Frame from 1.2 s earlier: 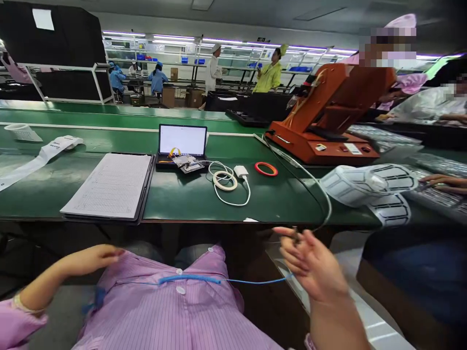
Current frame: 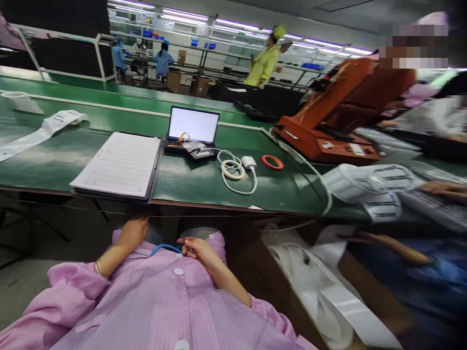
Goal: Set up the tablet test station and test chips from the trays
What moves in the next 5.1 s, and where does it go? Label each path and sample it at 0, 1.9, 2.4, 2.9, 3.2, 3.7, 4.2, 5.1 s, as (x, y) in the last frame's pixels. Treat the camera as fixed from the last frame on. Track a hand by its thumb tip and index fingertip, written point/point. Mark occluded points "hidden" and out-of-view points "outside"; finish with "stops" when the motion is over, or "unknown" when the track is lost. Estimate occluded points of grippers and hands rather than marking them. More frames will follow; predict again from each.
blue anti-static wrist strap with cord: hidden hidden (98, 285) (133, 232) (181, 187) (195, 159) (188, 151) (146, 157)
left hand: (145, 223)/(150, 216) (143, 215)/(141, 203) (115, 244)/(113, 258) (136, 222)/(142, 226) (179, 182)/(185, 180) (188, 163)/(190, 172) (188, 154)/(195, 131) (173, 128)/(173, 124)

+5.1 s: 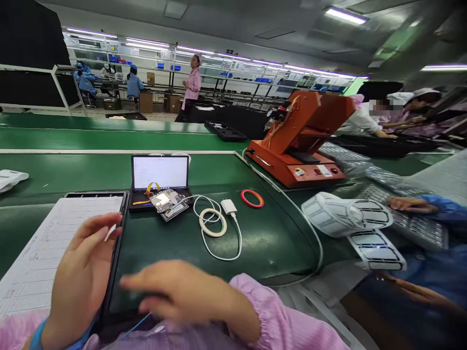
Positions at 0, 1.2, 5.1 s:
white power adapter with cable: (228, 206) (227, 217) hidden
test circuit board: (169, 204) (164, 237) (152, 255)
blue anti-static wrist strap with cord: (38, 337) (109, 317) outside
left hand: (110, 226)/(111, 218) (160, 248)/(160, 244) (147, 318)/(151, 309)
right hand: (146, 296)/(128, 276) (224, 218)/(223, 215) unknown

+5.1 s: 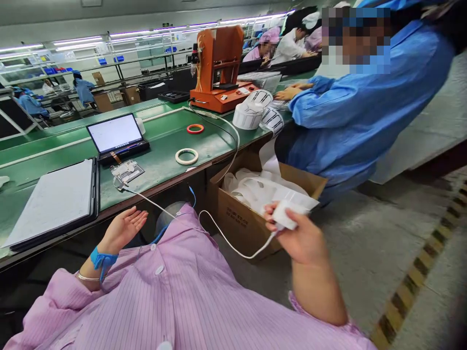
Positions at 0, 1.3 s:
blue anti-static wrist strap with cord: (103, 262) (99, 239)
left hand: (136, 209)/(139, 207) (105, 203)/(109, 202)

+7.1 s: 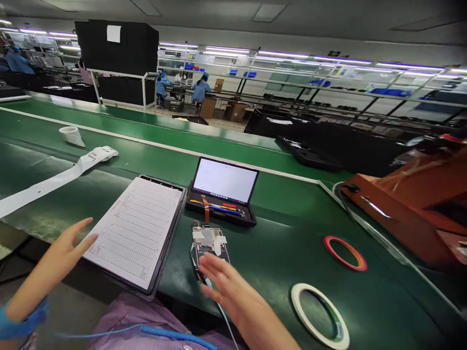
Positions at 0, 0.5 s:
blue anti-static wrist strap with cord: (20, 321) (56, 294)
left hand: (97, 232)/(94, 221) (103, 227)/(105, 227)
right hand: (206, 265)/(196, 254) (160, 261)/(159, 248)

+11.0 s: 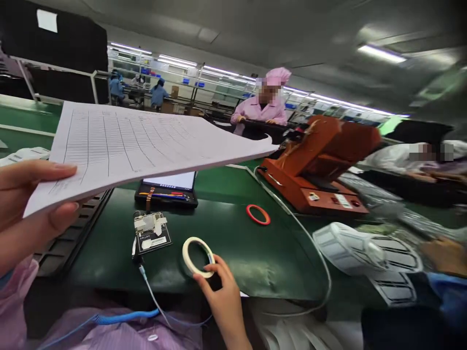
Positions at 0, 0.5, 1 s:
white tape roll: (198, 258) (155, 230) hidden
right hand: (199, 272)/(205, 269) (156, 247)/(162, 236) (282, 346)/(256, 263)

